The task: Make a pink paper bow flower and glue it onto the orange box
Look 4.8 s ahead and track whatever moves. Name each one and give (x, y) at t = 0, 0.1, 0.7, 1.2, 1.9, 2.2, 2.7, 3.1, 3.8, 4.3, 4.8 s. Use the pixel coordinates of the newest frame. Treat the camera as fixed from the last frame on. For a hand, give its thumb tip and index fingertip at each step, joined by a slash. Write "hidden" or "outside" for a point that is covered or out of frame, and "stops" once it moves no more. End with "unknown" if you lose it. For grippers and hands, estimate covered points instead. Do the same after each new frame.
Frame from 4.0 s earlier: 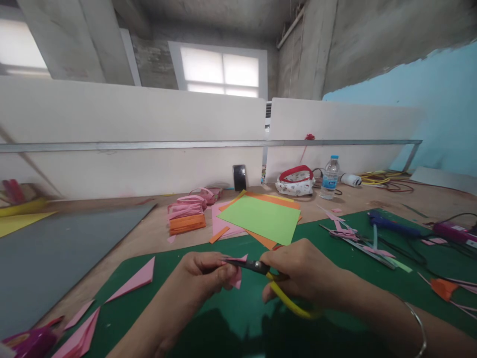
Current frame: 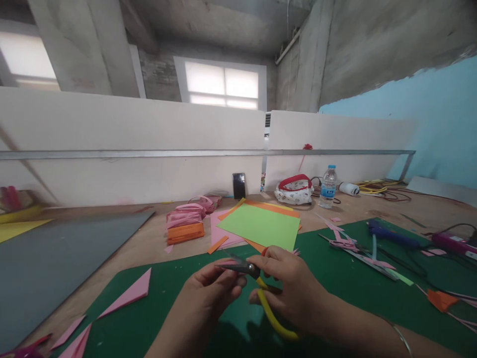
scissors with yellow and red handles: (261, 280) (261, 281) (262, 281) (263, 281) (287, 239) (303, 236) (314, 238) stops
folded pink paper piece: (228, 266) (228, 266) (229, 267) (227, 266) (237, 274) (238, 274) (251, 279) (252, 282) (249, 285) (245, 285) (254, 293)
left hand: (243, 270)/(241, 265) (242, 270)/(240, 265) (243, 271)/(241, 267) (245, 271)/(243, 269) (248, 274)/(245, 273) (250, 273)/(246, 271) (256, 268)/(256, 278) (258, 274)/(256, 275) (248, 275)/(247, 267) (247, 279)/(244, 274) (250, 271)/(247, 263)
right hand: (253, 298)/(246, 271) (253, 300)/(246, 271) (251, 303)/(248, 271) (253, 302)/(250, 271) (280, 244)/(282, 238) (294, 234)/(295, 228) (256, 290)/(257, 287) (253, 270)/(252, 283) (260, 299)/(247, 279) (251, 291)/(247, 278) (256, 295)/(254, 302)

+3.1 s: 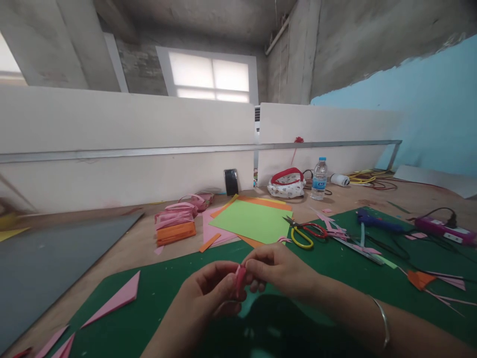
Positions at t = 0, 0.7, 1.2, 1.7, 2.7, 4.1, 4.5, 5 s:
folded pink paper piece: (240, 279) (237, 282) (233, 283) (243, 290) (242, 288) (243, 289) stops
left hand: (245, 270)/(244, 272) (236, 272)/(235, 264) (235, 276)/(233, 271) (237, 268)/(236, 259) (243, 283)/(240, 263) (247, 285)/(246, 262) (247, 282)/(252, 267) (247, 277)/(250, 275)
right hand: (240, 268)/(240, 279) (248, 295)/(236, 276) (238, 288)/(235, 275) (245, 291)/(243, 298) (236, 290)/(243, 293) (243, 282)/(251, 286) (243, 278)/(250, 289) (244, 282)/(254, 287)

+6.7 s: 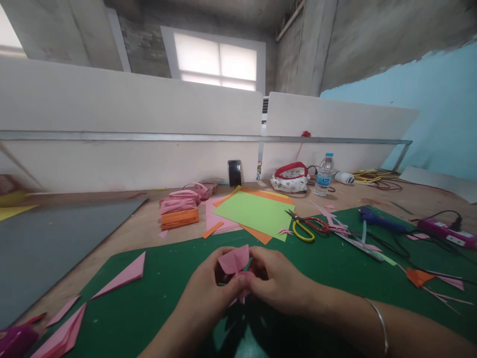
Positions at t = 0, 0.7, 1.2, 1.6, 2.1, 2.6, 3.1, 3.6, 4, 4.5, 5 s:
scissors with yellow and red handles: (306, 223) (306, 223) (306, 223) (306, 223) (306, 223) (306, 223) (306, 223) (305, 223) (301, 210) (258, 262) (256, 272)
folded pink paper piece: (236, 268) (243, 269) (246, 275) (242, 268) (239, 265) (243, 264) (243, 263) (234, 256) (230, 255) (209, 242) (214, 244)
left hand: (249, 273)/(247, 254) (246, 272)/(243, 254) (249, 265)/(244, 254) (245, 265)/(238, 249) (251, 265)/(247, 267) (248, 259)/(245, 266) (248, 258)/(245, 262) (240, 253)/(235, 256) (236, 251)/(231, 256) (218, 239)/(214, 237) (221, 242)/(219, 243)
right hand: (246, 280)/(241, 274) (249, 273)/(239, 260) (253, 275)/(235, 273) (247, 264)/(245, 267) (248, 268)/(247, 273) (248, 258)/(253, 268) (247, 262)/(253, 274) (294, 214)/(294, 209) (296, 213)/(296, 206) (253, 271)/(245, 268) (251, 293)/(245, 268)

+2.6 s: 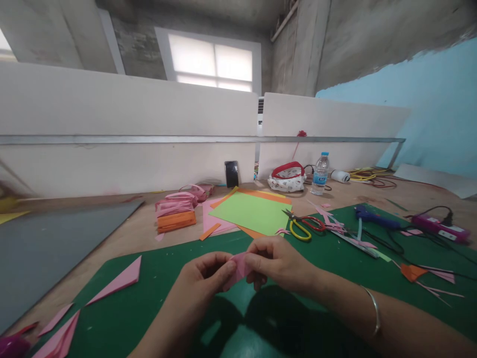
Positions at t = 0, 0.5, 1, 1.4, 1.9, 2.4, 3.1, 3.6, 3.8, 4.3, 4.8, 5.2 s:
scissors with yellow and red handles: (302, 223) (302, 223) (301, 223) (296, 210) (250, 265) (249, 274) (251, 271) (252, 270) (252, 271) (245, 273) (244, 277) (245, 278)
folded pink paper piece: (238, 266) (238, 265) (229, 259) (224, 258) (203, 246) (209, 247) (211, 249) (211, 249) (211, 248) (208, 249) stops
left hand: (242, 261)/(240, 269) (242, 260)/(240, 264) (235, 256)/(230, 259) (231, 253)/(226, 258) (212, 242)/(209, 241) (215, 245)/(214, 246) (218, 247)/(212, 245) (217, 248)/(212, 245) stops
right hand: (242, 261)/(248, 270) (242, 265)/(248, 277) (290, 214)/(290, 210) (291, 213)/(292, 206) (248, 273)/(240, 271) (246, 296)/(240, 271) (245, 297)/(239, 267) (246, 301)/(243, 274) (250, 289)/(255, 283) (242, 291)/(251, 287) (242, 292)/(261, 289) (243, 292)/(259, 290)

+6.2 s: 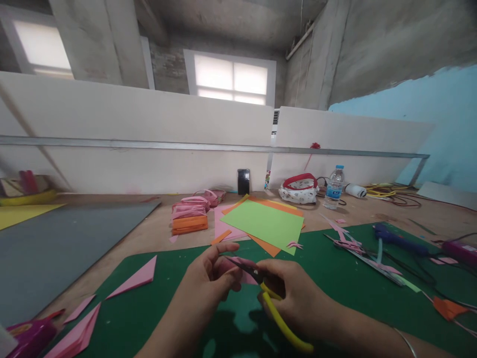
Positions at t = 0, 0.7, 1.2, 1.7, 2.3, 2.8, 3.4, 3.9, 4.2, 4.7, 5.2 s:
scissors with yellow and red handles: (265, 290) (265, 288) (267, 292) (267, 293) (268, 292) (290, 268) (281, 276) (295, 287) (280, 276) (273, 278) (269, 289)
folded pink paper piece: (238, 268) (241, 271) (247, 278) (247, 279) (247, 278) (231, 264) (256, 279) (252, 279) (244, 269) (222, 254) (223, 254)
left hand: (242, 268)/(239, 250) (246, 271)/(240, 253) (246, 284)/(248, 258) (250, 283)/(248, 259) (251, 281)/(247, 258) (238, 259)/(229, 242) (254, 291)/(244, 248) (265, 289)/(266, 293) (260, 277)/(256, 287) (234, 254)/(233, 256) (237, 257)/(233, 257)
right hand: (261, 300)/(251, 291) (261, 299)/(250, 285) (262, 302)/(250, 290) (260, 302)/(247, 290) (261, 301)/(247, 288) (289, 290)/(270, 279) (262, 277)/(256, 261) (270, 283)/(258, 261) (257, 280)/(253, 262) (251, 294)/(249, 276) (248, 307)/(246, 289)

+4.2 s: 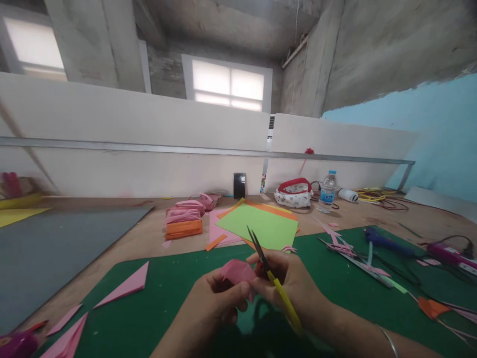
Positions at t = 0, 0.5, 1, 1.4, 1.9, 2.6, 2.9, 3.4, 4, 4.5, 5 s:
scissors with yellow and red handles: (274, 279) (267, 282) (263, 293) (265, 293) (263, 294) (263, 294) (263, 294) (264, 292) (262, 295) (262, 295) (263, 299)
folded pink paper piece: (238, 273) (217, 258) (218, 258) (220, 259) (219, 260) (219, 261) (219, 260) (220, 260) (228, 269) (231, 275) (235, 280)
left hand: (254, 281)/(250, 291) (229, 259)/(227, 260) (231, 261)/(227, 261) (233, 259)/(230, 264) (235, 259)/(231, 266) (237, 260)/(232, 264) (236, 262)/(233, 265) (232, 255)/(233, 259) (241, 266)/(245, 274) (243, 270)/(245, 281) (252, 276)/(249, 292)
right hand: (251, 284)/(248, 267) (245, 298)/(244, 281) (242, 311)/(241, 294) (242, 305)/(243, 296) (243, 308)/(245, 298) (241, 304)/(244, 295) (242, 306)/(247, 299) (244, 305)/(252, 299) (262, 304)/(252, 300) (258, 302)/(248, 287) (256, 307)/(250, 301)

